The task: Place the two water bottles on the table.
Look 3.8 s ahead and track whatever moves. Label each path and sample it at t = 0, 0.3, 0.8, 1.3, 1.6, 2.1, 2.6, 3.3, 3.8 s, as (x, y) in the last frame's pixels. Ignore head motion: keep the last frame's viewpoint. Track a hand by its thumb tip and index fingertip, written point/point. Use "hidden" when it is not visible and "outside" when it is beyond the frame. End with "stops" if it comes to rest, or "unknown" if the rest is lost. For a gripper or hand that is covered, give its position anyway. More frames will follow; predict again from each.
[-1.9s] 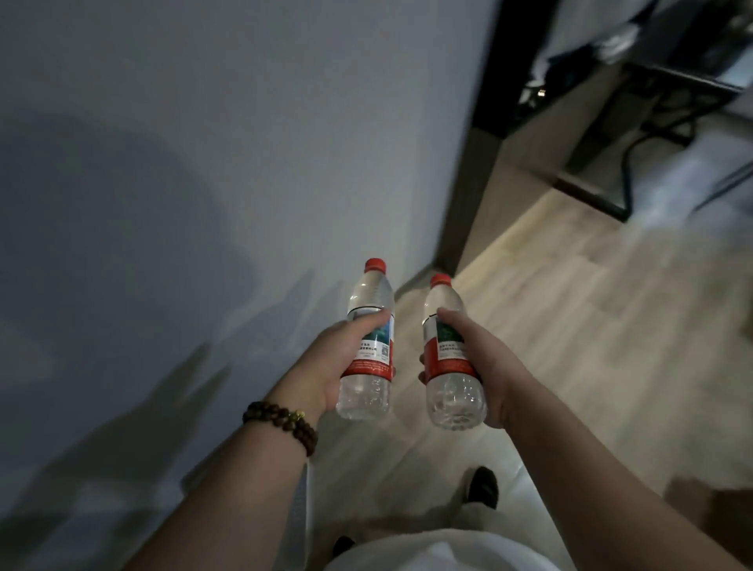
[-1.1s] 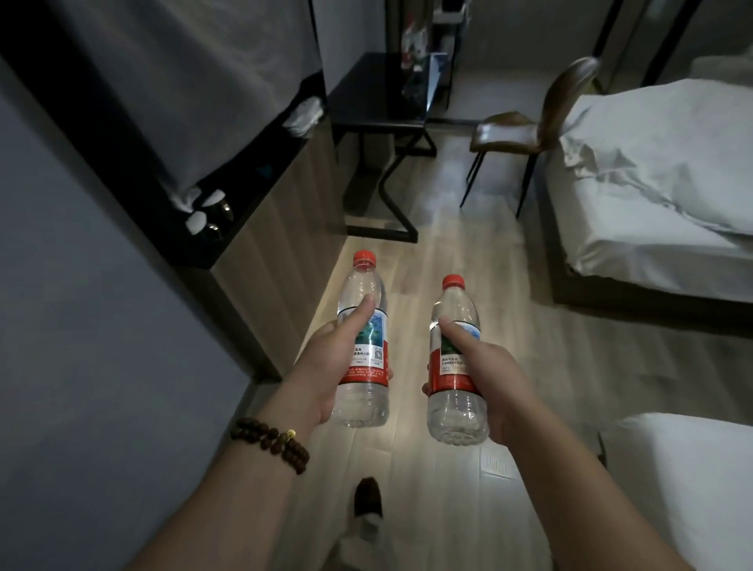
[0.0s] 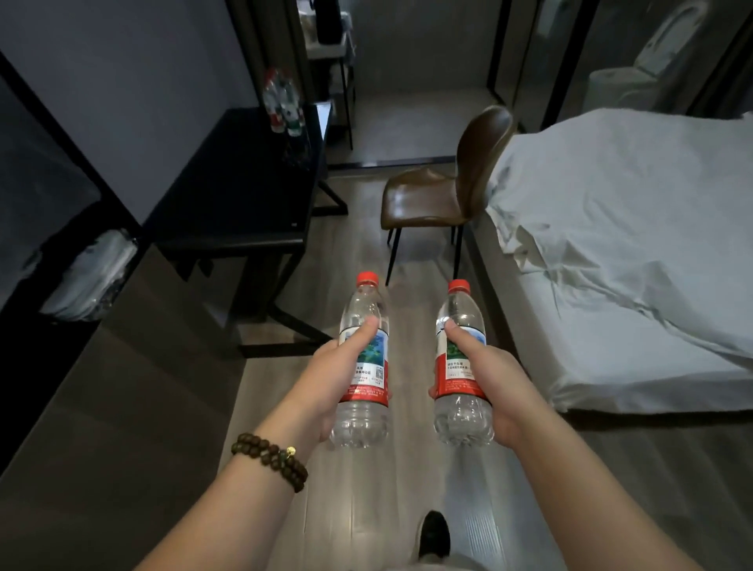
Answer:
red-capped water bottle: (364, 361) (360, 256) (350, 154) (348, 114) (330, 103) (279, 92) (240, 101) (247, 87) (259, 97)
red-capped water bottle: (461, 364) (433, 251) (402, 158) (384, 102) (360, 90) (306, 83) (263, 93) (255, 79) (263, 86)
left hand: (386, 325)/(382, 352) (374, 227)/(374, 256) (359, 132)/(361, 161) (352, 99)/(354, 123) (332, 88)/(335, 109) (279, 81)/(282, 95) (240, 93)/(233, 105) (254, 87)/(238, 91) (265, 99)/(251, 97)
right hand: (438, 326)/(443, 351) (411, 221)/(419, 248) (388, 139)/(393, 159) (374, 90)/(375, 105) (350, 80)/(351, 93) (295, 76)/(299, 88) (258, 94)/(255, 98) (256, 84)/(245, 80) (267, 91)/(257, 88)

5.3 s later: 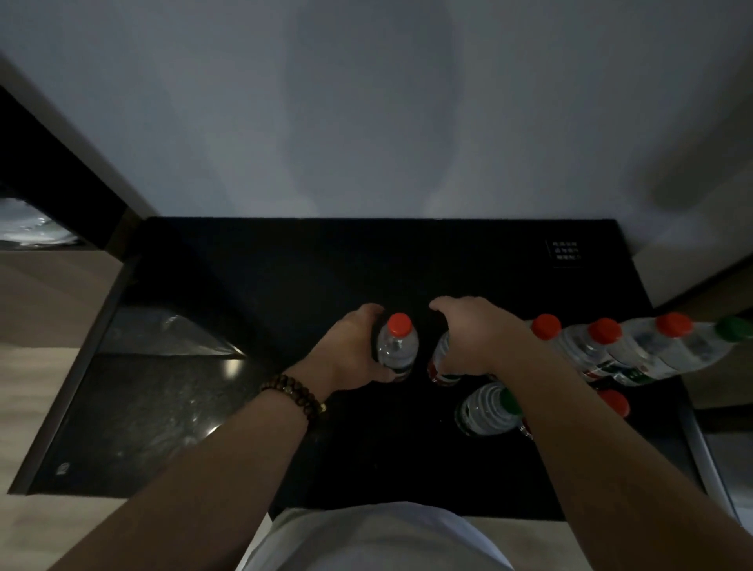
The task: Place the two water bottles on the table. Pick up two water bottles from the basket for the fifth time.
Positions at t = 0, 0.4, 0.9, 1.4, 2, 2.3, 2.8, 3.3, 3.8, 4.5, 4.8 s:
left hand: (393, 380)/(380, 309) (195, 419)/(174, 353) outside outside outside outside outside outside outside outside outside
right hand: (439, 372)/(433, 305) (287, 386)/(281, 322) outside outside outside outside outside outside outside outside outside

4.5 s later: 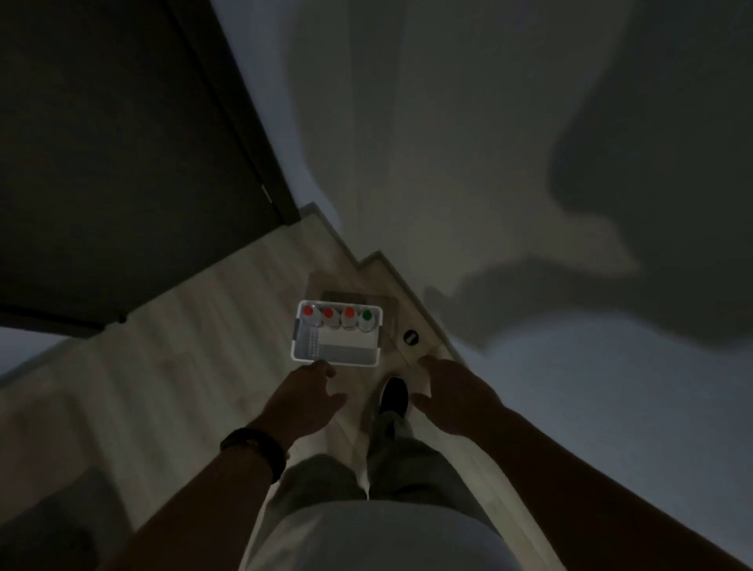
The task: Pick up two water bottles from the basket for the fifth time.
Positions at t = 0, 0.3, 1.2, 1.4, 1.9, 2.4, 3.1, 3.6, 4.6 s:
red-capped water bottle: (349, 318) (349, 318) (349, 318) (349, 318) (349, 332) (328, 328) (297, 262) (319, 226) (360, 237)
green-capped water bottle: (367, 321) (367, 321) (367, 321) (367, 321) (365, 333) (352, 328) (354, 249) (425, 252) (465, 296)
left hand: (347, 394)/(333, 368) (346, 348)/(340, 330) (351, 331)/(344, 306) (356, 326)/(348, 305) (350, 337)/(347, 324) (333, 334)/(330, 320) (299, 264)/(304, 229) (308, 136)/(344, 184) (411, 185)/(401, 225)
right hand: (413, 390)/(420, 367) (394, 348)/(404, 328) (364, 332)/(374, 311) (363, 330)/(371, 310) (365, 345)/(369, 326) (349, 341)/(352, 314) (342, 237)/(350, 216) (442, 157)/(407, 215) (474, 234)/(443, 273)

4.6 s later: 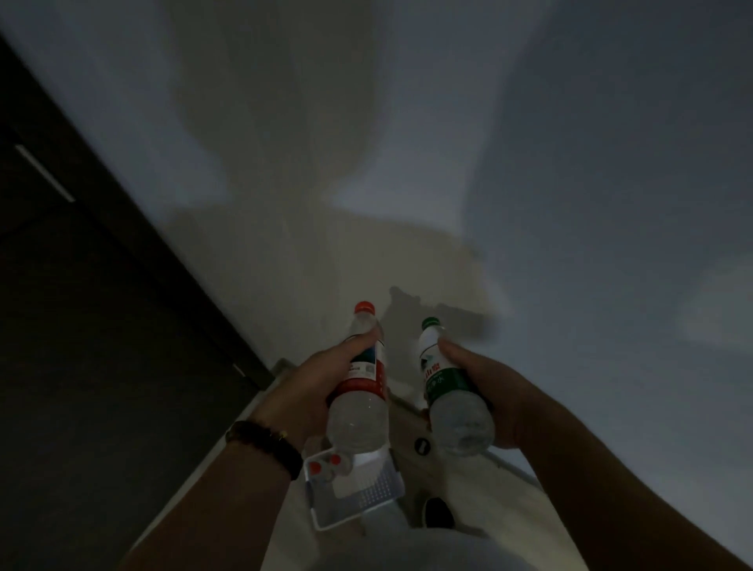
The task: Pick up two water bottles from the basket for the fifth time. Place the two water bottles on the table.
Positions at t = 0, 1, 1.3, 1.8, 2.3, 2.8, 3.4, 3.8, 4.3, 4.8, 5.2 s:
red-capped water bottle: (361, 380) outside hidden hidden hidden hidden hidden hidden hidden hidden hidden
green-capped water bottle: (451, 387) outside hidden hidden hidden hidden hidden hidden hidden hidden hidden
left hand: (382, 334)/(384, 358) outside unknown
right hand: (435, 346)/(428, 378) outside unknown

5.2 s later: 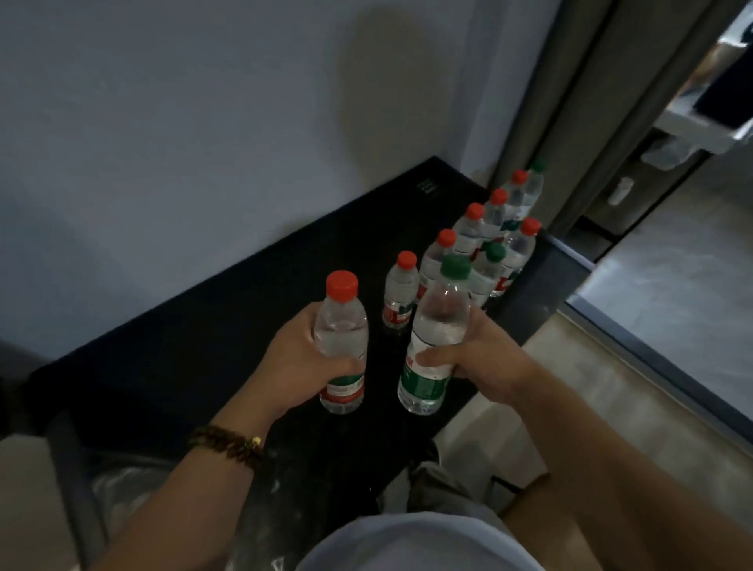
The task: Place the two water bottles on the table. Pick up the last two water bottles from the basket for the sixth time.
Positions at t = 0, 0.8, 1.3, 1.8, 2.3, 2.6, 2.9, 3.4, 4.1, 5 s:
red-capped water bottle: (341, 345) (408, 329) (411, 333) (417, 324) (417, 324) hidden hidden hidden hidden hidden
green-capped water bottle: (435, 337) (450, 312) (443, 315) (456, 304) (456, 304) hidden hidden hidden hidden hidden
left hand: (360, 369)/(350, 316) (423, 351)/(392, 320) (425, 350)/(391, 324) (429, 362)/(377, 321) (350, 537)/(262, 530) outside outside unknown
right hand: (418, 366)/(424, 310) (456, 330)/(441, 294) (448, 328)/(432, 300) (456, 318)/(426, 259) (364, 428)/(305, 385) outside outside unknown

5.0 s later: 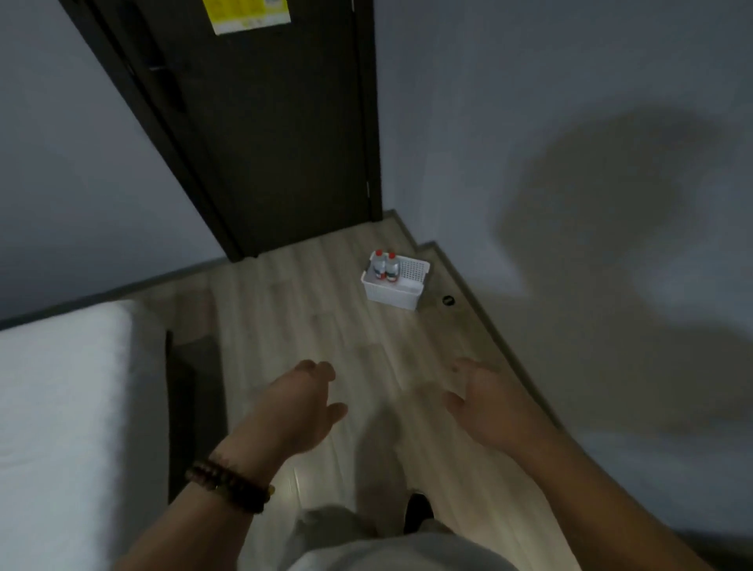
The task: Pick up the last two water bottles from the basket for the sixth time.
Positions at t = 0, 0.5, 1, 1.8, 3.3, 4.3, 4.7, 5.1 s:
red-capped water bottle: (379, 265) (379, 265) (379, 265) (379, 265) (381, 265) (383, 138) (395, 97) (407, 83)
red-capped water bottle: (392, 267) (392, 267) (392, 267) (392, 267) (395, 264) (418, 135) (433, 97) (444, 82)
left hand: (346, 405)/(335, 370) (332, 244)/(329, 234) (354, 193)/(354, 189) (365, 227)/(364, 227) (378, 268)/(381, 260) (390, 130)/(388, 136) (405, 83)/(406, 95) (416, 78)/(417, 85)
right hand: (441, 391)/(452, 364) (402, 239)/(414, 236) (404, 184)/(414, 184) (396, 223)/(402, 221) (388, 268)/(395, 264) (420, 132)/(420, 137) (434, 89)/(432, 104) (442, 70)/(445, 87)

